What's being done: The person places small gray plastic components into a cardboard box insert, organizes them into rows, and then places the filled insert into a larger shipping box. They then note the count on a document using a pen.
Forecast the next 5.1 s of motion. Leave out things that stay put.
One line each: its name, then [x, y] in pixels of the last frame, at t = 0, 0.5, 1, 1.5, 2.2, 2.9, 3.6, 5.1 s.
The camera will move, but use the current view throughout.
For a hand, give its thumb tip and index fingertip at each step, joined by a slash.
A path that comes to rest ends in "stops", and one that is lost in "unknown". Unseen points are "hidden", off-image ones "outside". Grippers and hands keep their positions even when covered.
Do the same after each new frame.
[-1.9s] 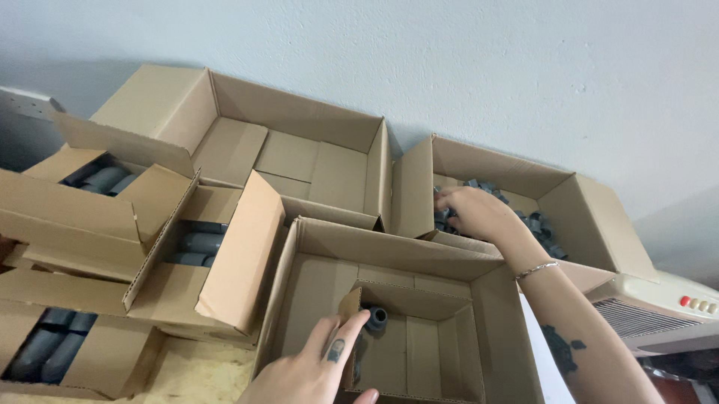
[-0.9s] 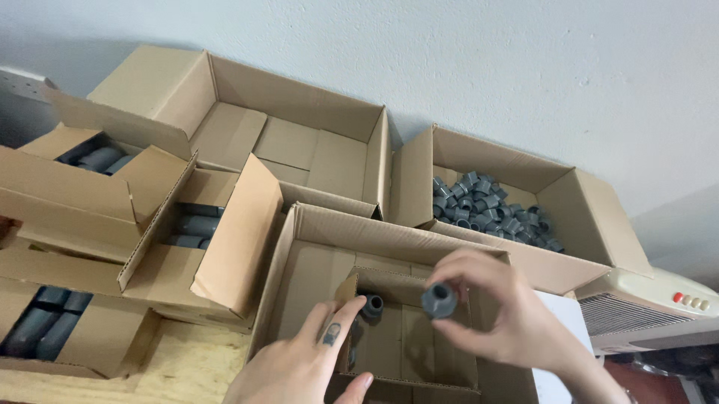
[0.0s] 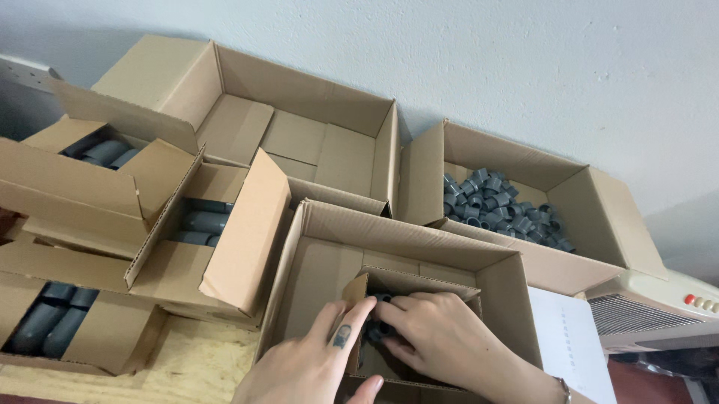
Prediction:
gray plastic pipe fitting: hidden hidden [453, 182] [454, 171] [409, 330] [373, 361] stops
right hand: [391, 340]/[380, 316] [396, 345]/[400, 318] [462, 183]/[453, 170] [445, 180]/[449, 166] [430, 336]/[401, 316] [374, 365]/[380, 356] [465, 215]/[454, 201] [422, 334]/[420, 321]

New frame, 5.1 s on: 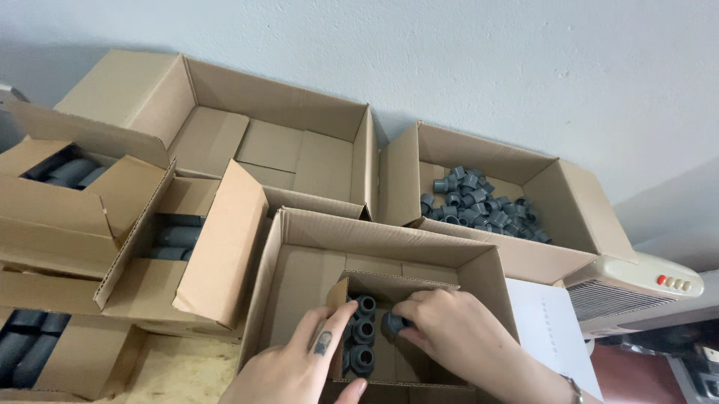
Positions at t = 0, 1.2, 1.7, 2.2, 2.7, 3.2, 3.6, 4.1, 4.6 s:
gray plastic pipe fitting: [393, 323] [385, 309] stops
gray plastic pipe fitting: hidden [443, 184] [439, 187] [442, 236] [389, 342] [386, 335] stops
gray plastic pipe fitting: hidden hidden hidden hidden hidden hidden hidden [506, 212] [523, 199]
left hand: [362, 383]/[355, 302] [362, 382]/[353, 302] [362, 379]/[349, 304] [364, 384]/[355, 302] [364, 385]/[355, 303] [364, 384]/[354, 302] [367, 382]/[355, 305] [373, 367]/[374, 281] [370, 369]/[368, 269]
right hand: [406, 330]/[403, 317] [458, 210]/[447, 205] [445, 195]/[435, 176] [450, 249]/[440, 222] [401, 342]/[395, 344] [391, 343]/[392, 332] [440, 276]/[433, 268] [485, 214]/[507, 225] [513, 198]/[512, 192]

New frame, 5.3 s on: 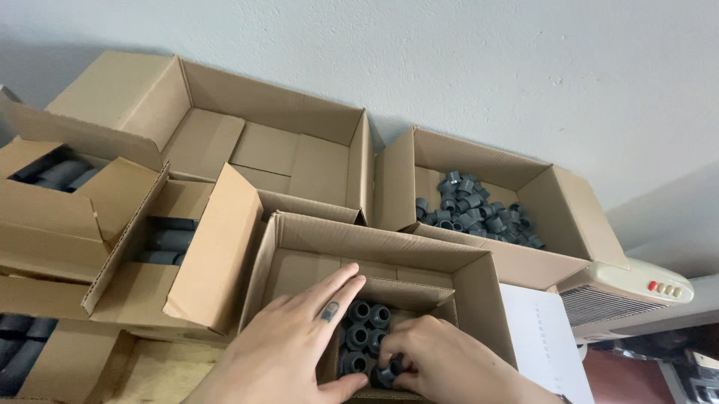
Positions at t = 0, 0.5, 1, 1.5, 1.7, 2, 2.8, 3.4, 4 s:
gray plastic pipe fitting: hidden hidden hidden [420, 207] [420, 207] [424, 201] [442, 256] [397, 319] [397, 317]
right hand: [398, 381]/[386, 374] [397, 377]/[380, 373] [385, 366]/[377, 357] [449, 219]/[446, 212] [444, 207]/[430, 196] [431, 210]/[418, 201] [442, 269]/[428, 243] [408, 327]/[413, 324] [410, 327]/[415, 329]

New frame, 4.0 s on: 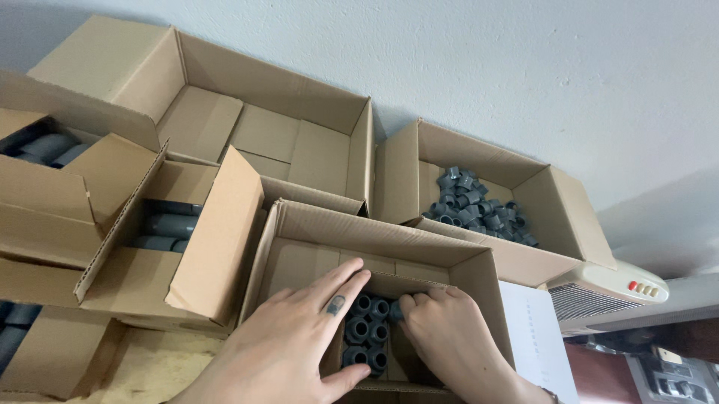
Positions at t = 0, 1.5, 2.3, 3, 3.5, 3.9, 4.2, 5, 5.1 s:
gray plastic pipe fitting: hidden hidden [447, 293] [404, 340] stops
gray plastic pipe fitting: hidden hidden hidden hidden hidden hidden [467, 203] [476, 199] [487, 199]
right hand: [409, 320]/[414, 323] [418, 207]/[402, 195] [445, 302]/[420, 277] [422, 341]/[408, 338] [410, 343]/[401, 334] [459, 238]/[452, 237] [452, 213]/[464, 207] [473, 209]/[469, 195] [482, 210]/[477, 187]

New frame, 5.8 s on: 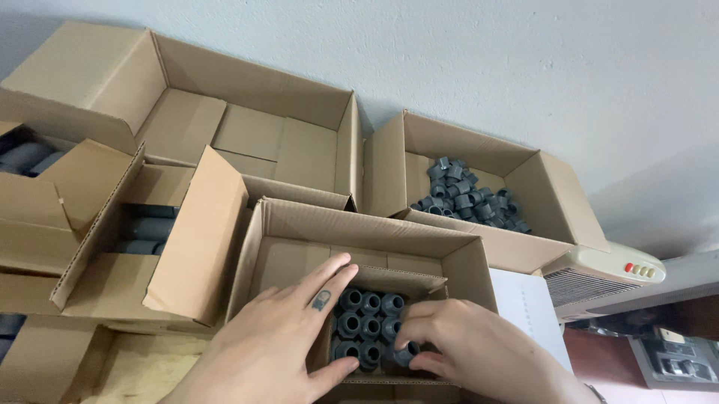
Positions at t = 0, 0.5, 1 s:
right hand: [411, 363]/[403, 354] [408, 367]/[390, 360] [447, 245]/[437, 236]

